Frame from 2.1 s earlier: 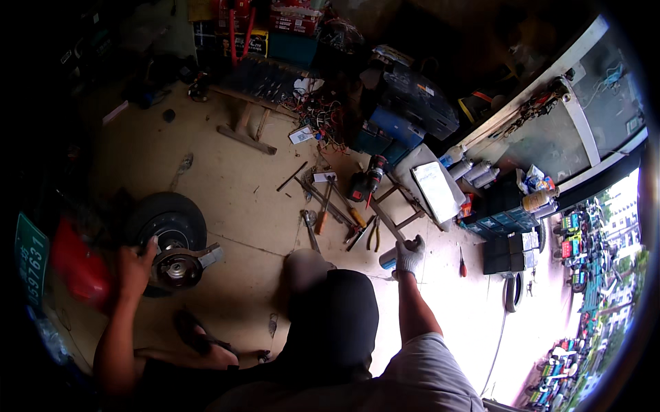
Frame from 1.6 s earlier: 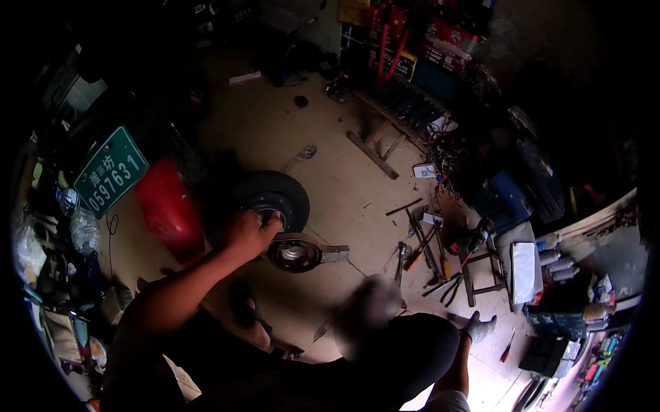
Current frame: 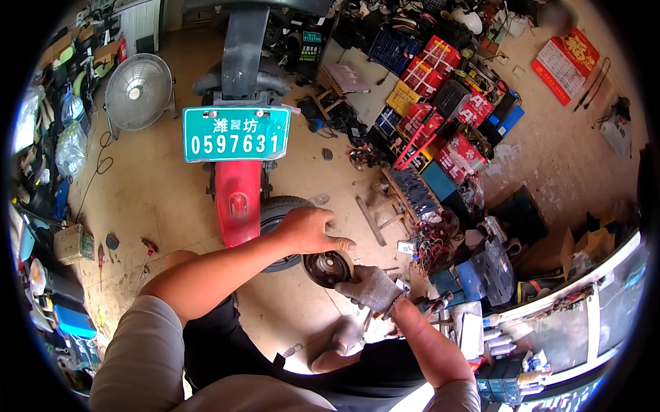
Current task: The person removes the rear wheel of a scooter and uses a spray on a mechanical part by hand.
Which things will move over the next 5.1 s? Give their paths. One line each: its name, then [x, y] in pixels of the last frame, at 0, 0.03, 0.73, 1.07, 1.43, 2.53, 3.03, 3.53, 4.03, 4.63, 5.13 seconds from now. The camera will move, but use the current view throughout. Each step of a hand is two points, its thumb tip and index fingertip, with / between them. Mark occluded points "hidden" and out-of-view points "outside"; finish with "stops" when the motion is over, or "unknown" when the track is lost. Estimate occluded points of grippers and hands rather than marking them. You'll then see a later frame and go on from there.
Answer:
gold drum brake assembly: [328, 266] [327, 266] [326, 264] [328, 263] [327, 263] [346, 248] [352, 247] [356, 231] [360, 228] [354, 232] [361, 223]
left hand: [350, 249]/[325, 228] [350, 251]/[324, 230] [337, 228]/[329, 228] [321, 228]/[327, 225] [340, 236]/[330, 226] [335, 265]/[339, 236] [341, 262]/[337, 243] [337, 257]/[330, 209] [333, 262]/[324, 207] [334, 263]/[320, 214] [332, 251]/[326, 193]
right hand: [338, 287]/[350, 290] [337, 288]/[350, 290] [337, 288]/[346, 289] [338, 286]/[346, 288] [338, 285]/[345, 288] [368, 260]/[369, 244] [369, 256]/[369, 238] [384, 248]/[388, 220] [391, 241]/[392, 216] [385, 246]/[382, 220] [382, 249]/[398, 214]

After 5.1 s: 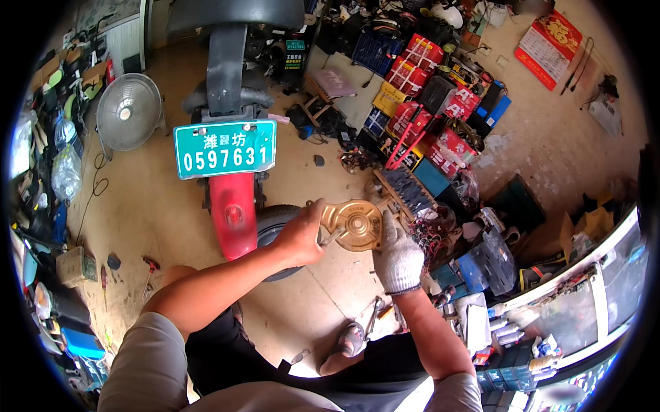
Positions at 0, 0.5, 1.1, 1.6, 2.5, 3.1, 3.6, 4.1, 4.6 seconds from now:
gold drum brake assembly: [355, 225] [360, 218] [360, 218] [361, 216] [370, 237] [321, 238] [314, 241] [331, 245] [352, 242]
aerosol spray can: hidden hidden hidden hidden hidden [439, 363] [439, 363] [431, 346] [496, 287]
left hand: [329, 254]/[319, 198] [331, 246]/[325, 189] [333, 249]/[323, 188] [331, 247]/[318, 180] [340, 249]/[334, 251] [306, 226]/[293, 238] [300, 231]/[285, 238] [317, 239]/[304, 249] [333, 245]/[325, 258]
right hand: [378, 248]/[391, 212] [377, 246]/[396, 207] [380, 249]/[395, 208] [380, 244]/[398, 206] [400, 240]/[406, 214] [464, 259]/[495, 251] [414, 372]/[434, 383] [423, 350]/[439, 349] [497, 295]/[507, 245]

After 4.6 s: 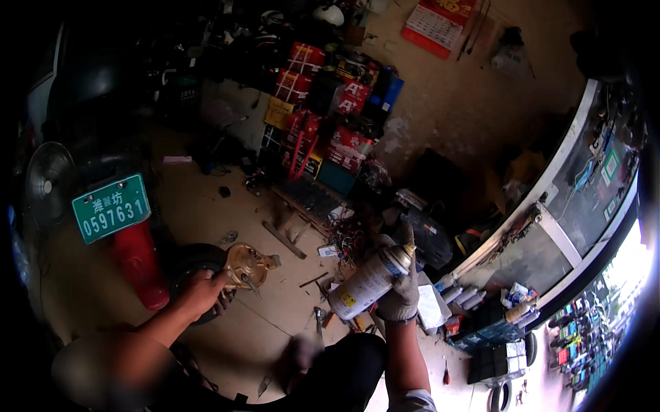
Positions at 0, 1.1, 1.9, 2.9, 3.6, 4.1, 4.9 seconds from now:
gold drum brake assembly: [246, 267] [225, 243] [229, 247] [228, 249] [223, 257] [218, 274] [262, 276]
aerosol spray can: [369, 282] [202, 284] [204, 285] [203, 287] [261, 264] [371, 365] hidden
left hand: [229, 274]/[228, 288] [213, 273]/[203, 282] [217, 277]/[205, 286] [215, 276]/[204, 287] [207, 267]/[204, 284] [198, 275]/[197, 288] [240, 280]/[239, 296]
right hand: [398, 283]/[404, 225] [234, 292]/[230, 257] [235, 292]/[230, 258] [232, 293]/[229, 260] [281, 265]/[298, 223] [370, 355]/[386, 346] [403, 340]/[411, 334]

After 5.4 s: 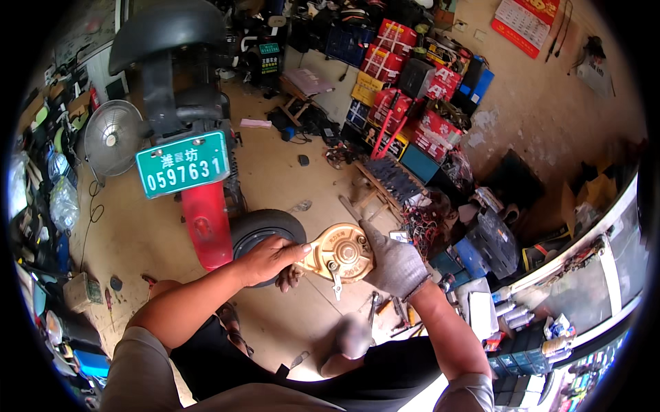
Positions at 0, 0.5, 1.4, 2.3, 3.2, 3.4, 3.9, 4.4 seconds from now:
gold drum brake assembly: [342, 252] [331, 238] [332, 246] [321, 247] [323, 246] stops
left hand: [308, 247]/[304, 270] [315, 274]/[294, 209] [301, 289]/[304, 229] [310, 283]/[293, 229] [307, 282]/[295, 227] [304, 276]/[295, 221] stops
right hand: [362, 273]/[370, 225] [349, 260]/[368, 218] [352, 264]/[363, 225] [343, 266]/[346, 224] [344, 266]/[351, 224] stops

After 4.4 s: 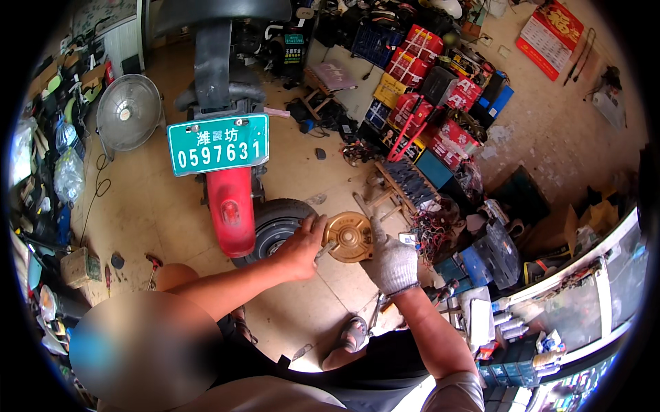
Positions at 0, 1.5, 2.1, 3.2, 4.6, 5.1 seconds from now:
gold drum brake assembly: [349, 237] [348, 237] [348, 235] [348, 236] [331, 261] [319, 272]
left hand: [324, 269]/[321, 216] [315, 260]/[323, 214] [322, 264]/[320, 215] [321, 262]/[323, 216] [335, 223]/[316, 220] [338, 232]/[302, 235]
right hand: [365, 260]/[377, 218] [363, 259]/[377, 218] [363, 260]/[377, 219] [363, 261]/[378, 220] [339, 282]/[345, 290] [335, 296]/[337, 295]

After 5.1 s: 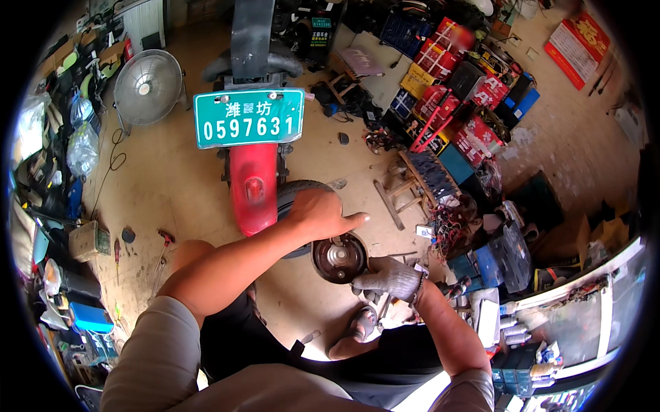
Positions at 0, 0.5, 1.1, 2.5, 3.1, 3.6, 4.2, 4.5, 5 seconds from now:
left hand: [363, 218]/[324, 219] [361, 223]/[328, 222] [355, 217]/[335, 216] [354, 217]/[336, 212] [356, 218]/[336, 210] [356, 218]/[338, 213] [366, 228]/[341, 216] [366, 234]/[338, 215] [354, 214]/[339, 212]

